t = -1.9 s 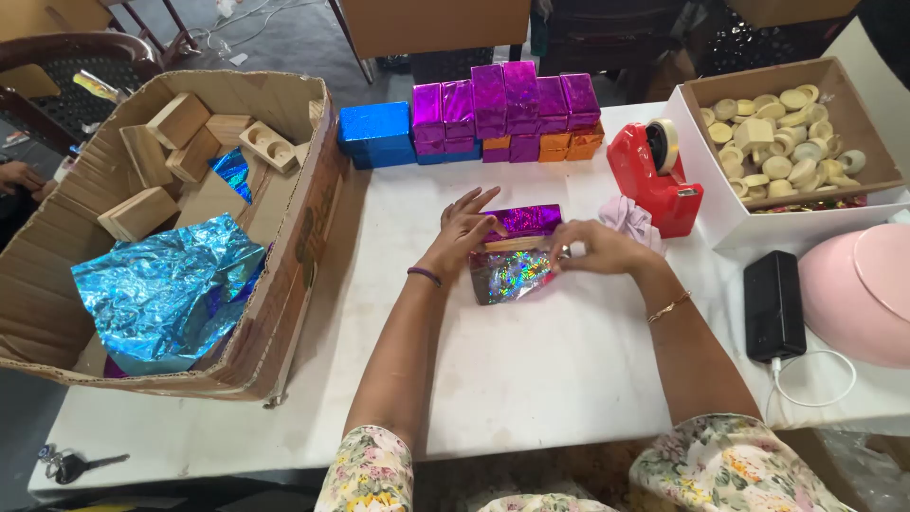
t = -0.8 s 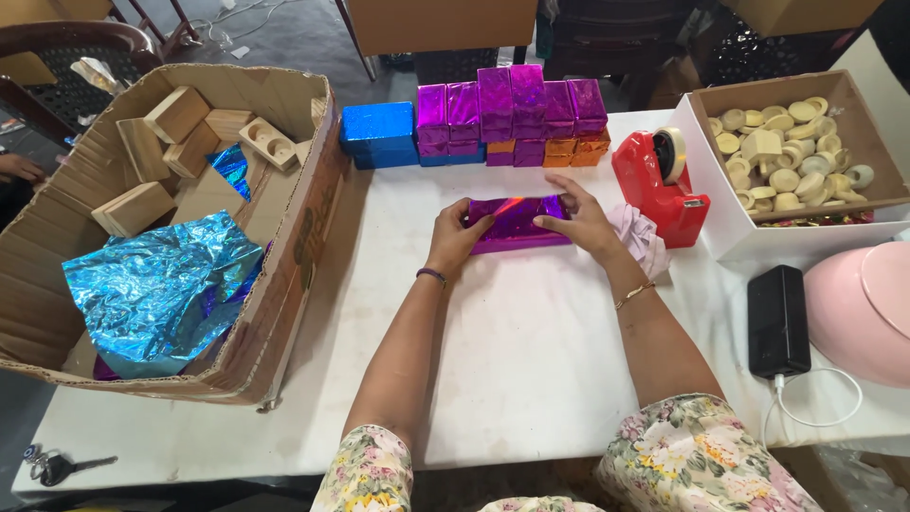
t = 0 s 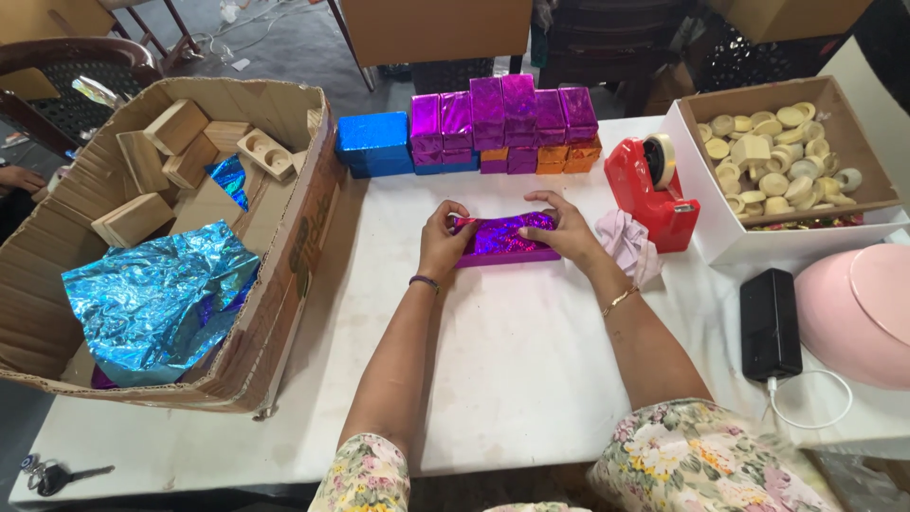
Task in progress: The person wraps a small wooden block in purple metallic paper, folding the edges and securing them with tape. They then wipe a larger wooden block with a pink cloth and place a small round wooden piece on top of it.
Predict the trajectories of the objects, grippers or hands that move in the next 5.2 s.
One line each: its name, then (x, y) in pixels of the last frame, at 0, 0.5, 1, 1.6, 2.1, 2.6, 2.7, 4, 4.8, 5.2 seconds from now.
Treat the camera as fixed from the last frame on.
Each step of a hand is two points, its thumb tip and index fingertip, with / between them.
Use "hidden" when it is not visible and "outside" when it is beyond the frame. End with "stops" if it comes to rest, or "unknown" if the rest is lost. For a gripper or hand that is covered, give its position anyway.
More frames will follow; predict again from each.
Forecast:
wooden block wrapped in purple foil: (506, 240) (508, 240) (511, 245) (521, 245) (520, 242) (521, 236) (527, 235) (515, 246) stops
left hand: (475, 223)/(466, 217) (469, 223)/(456, 213) (456, 230)/(447, 202) (507, 268)/(510, 232) (513, 262)/(510, 231) (502, 248)/(505, 227) (509, 252)/(511, 225) (502, 226)/(497, 233) (509, 238)/(497, 238) (508, 239)/(496, 241)
right hand: (522, 234)/(524, 200) (525, 229)/(526, 208) (523, 232)/(523, 212) (531, 221)/(534, 203) (521, 269)/(522, 228) (523, 263)/(521, 221) (524, 254)/(527, 219) (528, 237)/(530, 229) (689, 182)/(699, 182) (691, 192)/(699, 191)

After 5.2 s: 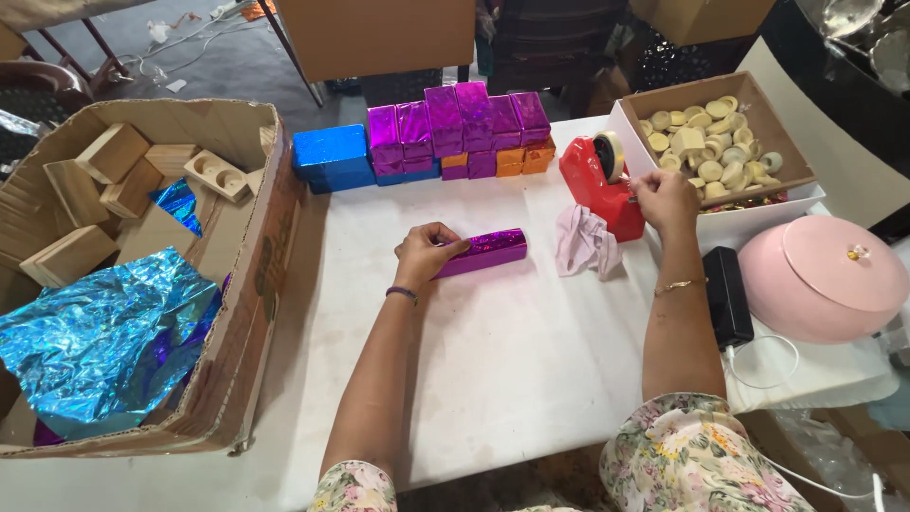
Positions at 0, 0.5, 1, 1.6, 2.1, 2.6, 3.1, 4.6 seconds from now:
wooden block wrapped in purple foil: (481, 252) (480, 252) (479, 249) (481, 252) (478, 254) (477, 251) (474, 253) (519, 219)
left hand: (468, 244)/(456, 247) (466, 244)/(455, 247) (466, 242)/(455, 244) (472, 243)/(460, 245) (472, 243)/(462, 244) (474, 242)/(463, 243) (476, 241)/(464, 242) (487, 219)/(498, 191)
right hand: (632, 185)/(639, 184) (643, 191)/(660, 169) (642, 225)/(657, 204) (501, 235)/(501, 228) (488, 238)/(483, 236) (484, 239)/(480, 219) (500, 235)/(484, 228) (519, 235)/(546, 200)

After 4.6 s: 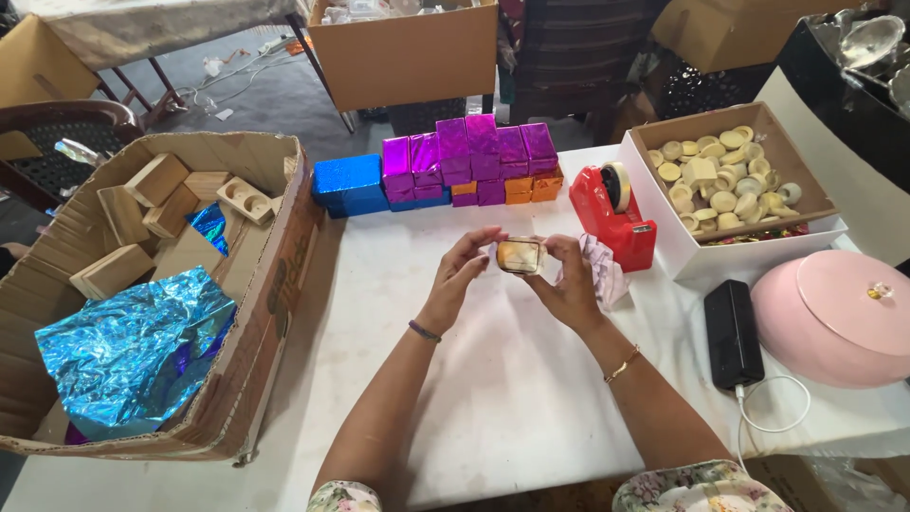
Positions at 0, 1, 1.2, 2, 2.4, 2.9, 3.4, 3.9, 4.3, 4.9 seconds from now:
wooden block wrapped in purple foil: (519, 257) (509, 260) (513, 257) (511, 259) (508, 261) (509, 264) (500, 273) (509, 278) (508, 268) (510, 252)
left hand: (485, 258)/(497, 230) (496, 256)/(501, 253) (508, 285)/(507, 252) (502, 267)/(502, 261) (502, 267)/(487, 267) (511, 286)/(493, 237) (494, 264)/(497, 237) (501, 264)/(505, 258) (507, 270)/(495, 231) (504, 274)/(510, 259)
right hand: (520, 272)/(546, 239) (511, 281)/(531, 255) (516, 278)/(533, 249) (514, 281)/(530, 256) (515, 282)/(520, 259) (518, 283)/(515, 256) (508, 291)/(510, 261) (515, 287)/(517, 251) (524, 279)/(528, 254) (563, 246)/(565, 237)

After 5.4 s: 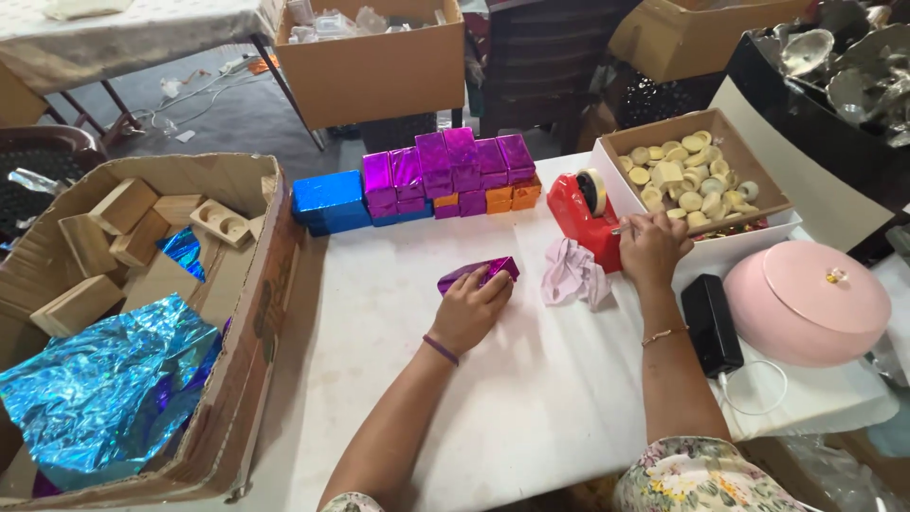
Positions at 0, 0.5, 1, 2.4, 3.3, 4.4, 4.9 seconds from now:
wooden block wrapped in purple foil: (479, 274) (489, 279) (497, 277) (477, 268) (514, 286) (490, 281) (490, 283)
left hand: (498, 300)/(507, 280) (503, 306)/(515, 288) (503, 307)/(513, 288) (497, 294)/(511, 277) (499, 274)/(487, 259) (480, 300)/(485, 266) (471, 273)/(480, 266)
right hand: (622, 220)/(628, 221) (616, 220)/(624, 222) (628, 229)/(630, 226) (513, 273)/(531, 255) (517, 271)/(538, 257) (505, 296)/(523, 256) (501, 295)/(511, 273)

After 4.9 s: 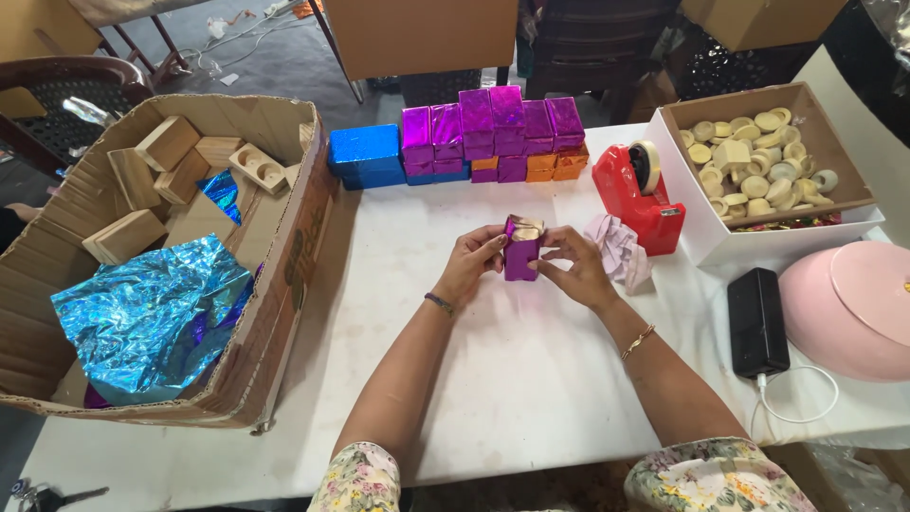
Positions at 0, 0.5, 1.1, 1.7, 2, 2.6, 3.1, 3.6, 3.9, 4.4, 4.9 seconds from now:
wooden block wrapped in purple foil: (522, 250) (523, 251) (526, 252) (526, 253) (526, 253) (527, 261) (527, 258) (527, 258) (525, 231) (508, 218) (477, 214)
left hand: (503, 238)/(513, 232) (501, 240)/(502, 228) (520, 243)/(514, 245) (523, 246)/(521, 243) (522, 245)/(513, 228) (523, 246)/(524, 242) (526, 257)/(523, 245) (528, 260)/(531, 242) (526, 256)/(529, 242) (511, 241)/(518, 225) (455, 205)/(449, 192)
right hand: (532, 264)/(545, 243) (534, 264)/(536, 236) (542, 257)/(541, 243) (539, 254)/(539, 242) (540, 247)/(540, 242) (544, 251)/(540, 243) (540, 256)/(537, 239) (546, 250)/(539, 243) (612, 208)/(616, 194) (665, 193)/(674, 195) (674, 191)/(676, 189)

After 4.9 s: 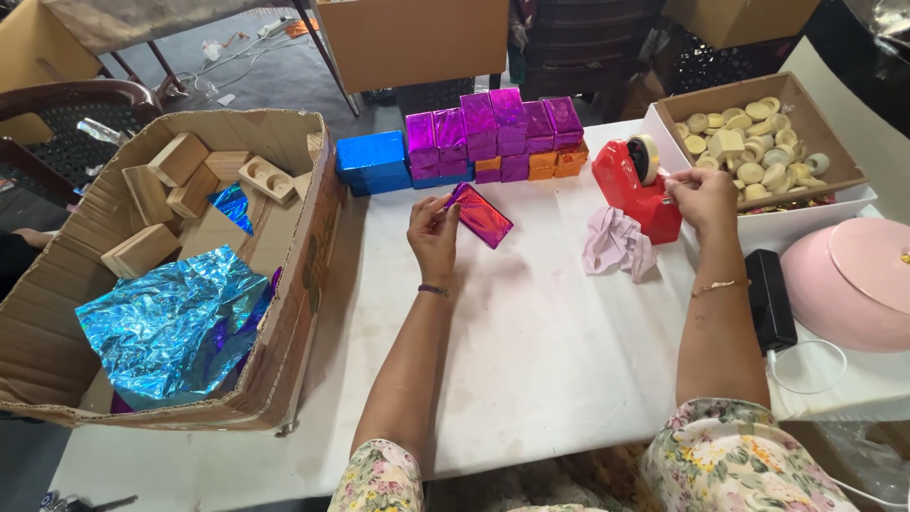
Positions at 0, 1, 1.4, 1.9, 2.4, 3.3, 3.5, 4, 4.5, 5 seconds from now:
wooden block wrapped in purple foil: (479, 215) (515, 229) (517, 233) (516, 235) (517, 235) (542, 249) (526, 259) (535, 259) stops
orange foil-wrapped block: (572, 162) (572, 162) (572, 162) (572, 162) (572, 162) (572, 162) (572, 162) (572, 162) (569, 156) (590, 138)
left hand: (457, 207)/(450, 195) (522, 250)/(521, 235) (523, 259)/(530, 242) (523, 267)/(537, 247) (526, 268)/(542, 252) (526, 242)/(506, 208) (498, 231)/(483, 213) (516, 242)/(500, 220) stops
right hand: (668, 182)/(670, 180) (639, 203)/(640, 201) (562, 234)/(562, 223) (545, 237)/(564, 225) (550, 238)/(566, 237) (540, 245)/(537, 228) (521, 278)/(526, 246) (553, 173)/(591, 142) (553, 166)/(580, 133) (590, 173)/(588, 142)

